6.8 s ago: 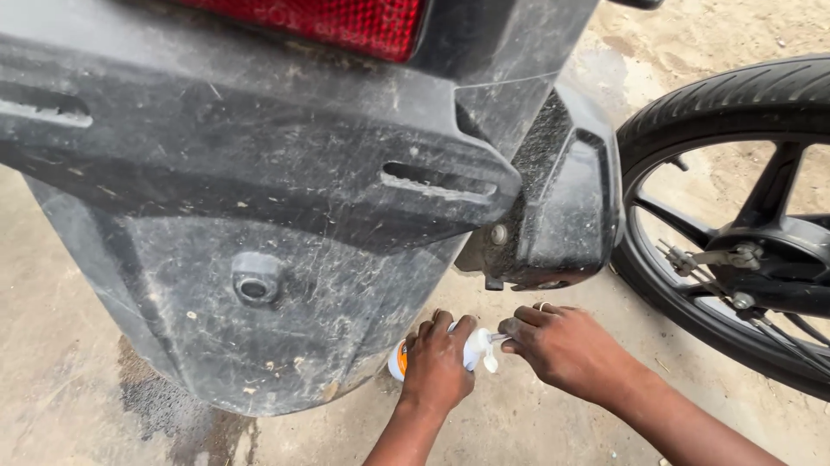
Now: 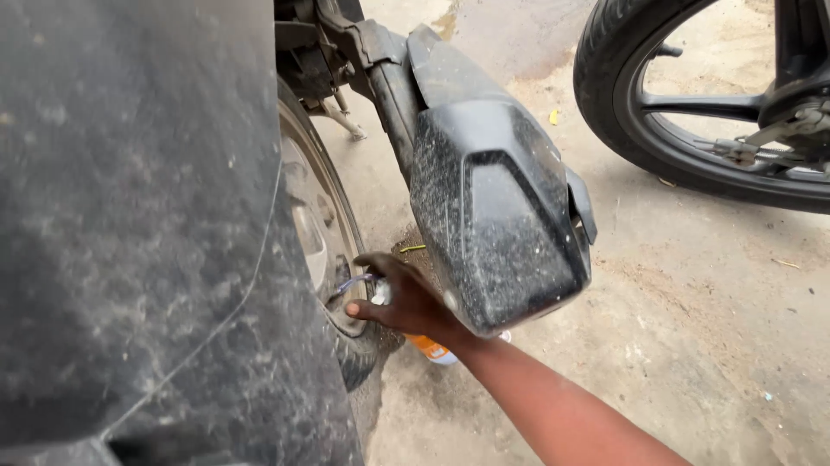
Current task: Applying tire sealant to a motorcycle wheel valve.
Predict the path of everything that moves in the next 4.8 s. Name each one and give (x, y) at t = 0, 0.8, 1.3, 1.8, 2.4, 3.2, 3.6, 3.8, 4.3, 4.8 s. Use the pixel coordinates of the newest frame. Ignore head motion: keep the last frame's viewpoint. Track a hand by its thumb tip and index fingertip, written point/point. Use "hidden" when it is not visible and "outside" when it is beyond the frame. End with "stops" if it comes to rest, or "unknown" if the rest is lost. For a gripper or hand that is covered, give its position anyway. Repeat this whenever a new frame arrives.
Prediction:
white sealant bottle with orange label and tube: (427, 337) (447, 321) (442, 320) (428, 315) (431, 313) (432, 312) (429, 313) (429, 312) (425, 307) (424, 307)
right hand: (349, 314)/(357, 269) (469, 361)/(463, 333) (458, 362)/(459, 324) (443, 353)/(442, 321) (453, 340)/(459, 308) (453, 348)/(455, 308) (455, 345)/(452, 311) (455, 349)/(457, 311) (453, 343)/(458, 311) (451, 341)/(455, 309)

